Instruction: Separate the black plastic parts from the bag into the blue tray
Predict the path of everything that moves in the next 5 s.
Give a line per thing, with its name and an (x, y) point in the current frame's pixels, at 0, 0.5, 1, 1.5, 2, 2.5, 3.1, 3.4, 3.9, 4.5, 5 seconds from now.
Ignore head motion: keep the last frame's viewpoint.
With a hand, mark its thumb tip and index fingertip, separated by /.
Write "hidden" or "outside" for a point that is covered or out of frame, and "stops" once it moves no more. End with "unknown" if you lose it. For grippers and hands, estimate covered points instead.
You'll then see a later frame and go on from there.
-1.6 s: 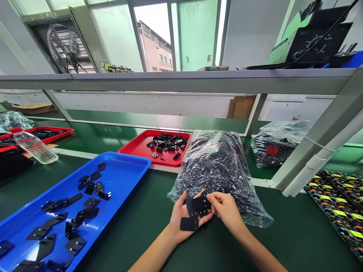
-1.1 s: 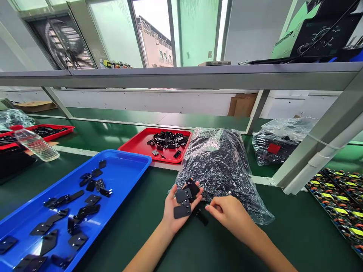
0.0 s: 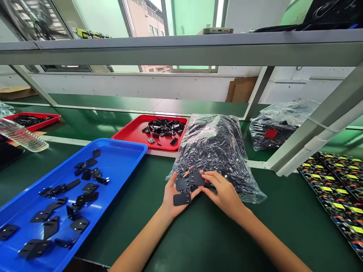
right hand: (206, 187)/(201, 178) (219, 199)/(219, 205) (218, 183)/(216, 180) (213, 185)/(214, 176) (217, 174)/(211, 180) (208, 183)/(202, 177) (219, 193)/(222, 199) (215, 190)/(216, 188) (208, 187)/(208, 190) (221, 187)/(227, 197) (227, 191)/(226, 190)

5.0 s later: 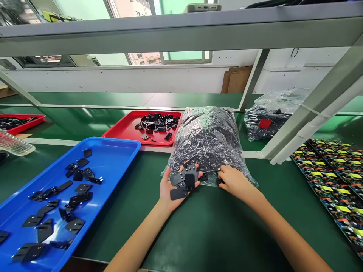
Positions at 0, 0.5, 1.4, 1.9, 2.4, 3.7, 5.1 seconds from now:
flat black plastic part: hidden (195, 219) (198, 228) (197, 214) (207, 173) hidden hidden
left hand: (173, 168)/(187, 161) (179, 170)/(192, 165) (176, 169)/(188, 163) (175, 168)/(186, 163) (176, 169)/(188, 163) (167, 172)/(179, 166) (173, 168)/(183, 163)
right hand: (222, 183)/(221, 182) (202, 183)/(198, 181) (207, 229)/(207, 217) (200, 211)/(205, 212) (214, 167)/(215, 171) (160, 134)/(162, 135) (209, 182)/(210, 186)

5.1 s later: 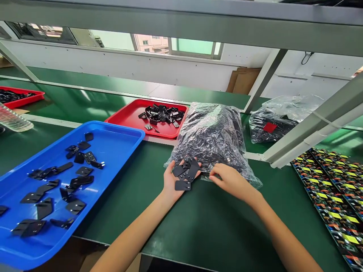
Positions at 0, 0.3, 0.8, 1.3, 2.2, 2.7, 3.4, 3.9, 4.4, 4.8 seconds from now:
handful of black plastic parts: (185, 174) (185, 174) (183, 173) (187, 177) (186, 177) (186, 177) (174, 168) (87, 151) (99, 155) (99, 155)
flat black plastic part: hidden hidden (227, 182) (200, 169) (196, 168) (196, 170) hidden hidden hidden hidden
left hand: (178, 161)/(187, 157) (177, 160)/(188, 156) (177, 160)/(187, 156) (182, 163)/(191, 160) (181, 162)/(190, 159) (181, 163)/(190, 161) (166, 159)/(176, 153) (82, 133)/(91, 131) (122, 132)/(122, 128) (203, 185)/(208, 183)
right hand: (212, 177)/(212, 181) (225, 179)/(224, 182) (231, 180)/(228, 178) (208, 170)/(206, 171) (206, 171)/(203, 166) (206, 172)/(201, 169) (218, 171)/(212, 166) (223, 186)/(216, 178) (225, 175)/(221, 171) (223, 174)/(220, 177)

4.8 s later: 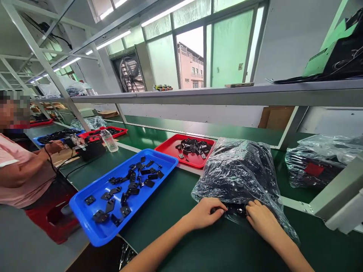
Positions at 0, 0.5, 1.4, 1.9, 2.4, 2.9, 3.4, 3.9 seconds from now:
handful of black plastic parts: hidden (223, 216) (212, 208) (216, 215) (222, 219) (221, 219) (217, 210) (218, 214)
left hand: (225, 214)/(230, 213) (221, 203)/(232, 218) (216, 201)/(225, 199) (216, 195)/(231, 203) (218, 196)/(236, 207) (216, 195)/(235, 206) (211, 191)/(227, 196) (214, 194)/(228, 201)
right hand: (252, 214)/(249, 217) (226, 227)/(227, 235) (248, 215)/(250, 211) (245, 203)/(250, 211) (231, 208)/(232, 216) (246, 218)/(241, 217) (243, 205)/(245, 214) (243, 195)/(247, 208)

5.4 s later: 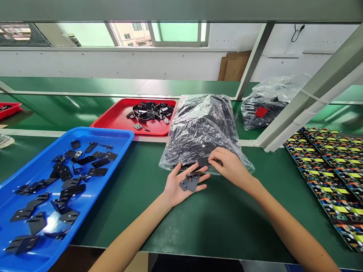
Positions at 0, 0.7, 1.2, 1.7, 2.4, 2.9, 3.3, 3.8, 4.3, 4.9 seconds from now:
handful of black plastic parts: (189, 182) (192, 183) (191, 179) (188, 175) (186, 173) (190, 178) (188, 179) (188, 177) (188, 179) (185, 179)
flat black plastic part: (204, 161) (195, 173) (193, 171) (192, 168) hidden hidden hidden hidden hidden hidden
left hand: (183, 163)/(200, 163) (189, 167)/(203, 171) (187, 166)/(200, 169) (181, 162)/(197, 161) (180, 163)/(193, 159) (186, 167)/(198, 166) (186, 166)/(197, 164) (183, 165)/(196, 162) (185, 165)/(198, 162) (182, 166)/(192, 161)
right hand: (212, 160)/(210, 163) (204, 171)/(204, 177) (203, 172)/(200, 174) (221, 165)/(222, 168) (228, 162)/(226, 166) (206, 168)/(204, 172) (198, 183)/(185, 177) (222, 172)/(222, 171) (219, 167)/(216, 167) (217, 168)/(216, 168)

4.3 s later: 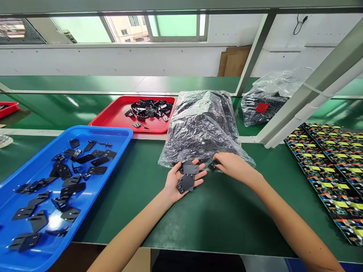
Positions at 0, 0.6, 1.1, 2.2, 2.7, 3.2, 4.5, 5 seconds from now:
flat black plastic part: (213, 165) (211, 165) (197, 197) hidden (195, 204) (187, 198) hidden hidden
flat black plastic part: hidden hidden (213, 163) (213, 163) (213, 163) (213, 163) (213, 165) (204, 159)
right hand: (218, 164)/(216, 164) (216, 165)/(215, 165) (204, 192)/(201, 198) (195, 175)/(187, 172) (194, 195)/(198, 194) (193, 195)/(195, 197) (218, 172)/(217, 163) (216, 164)/(207, 162)

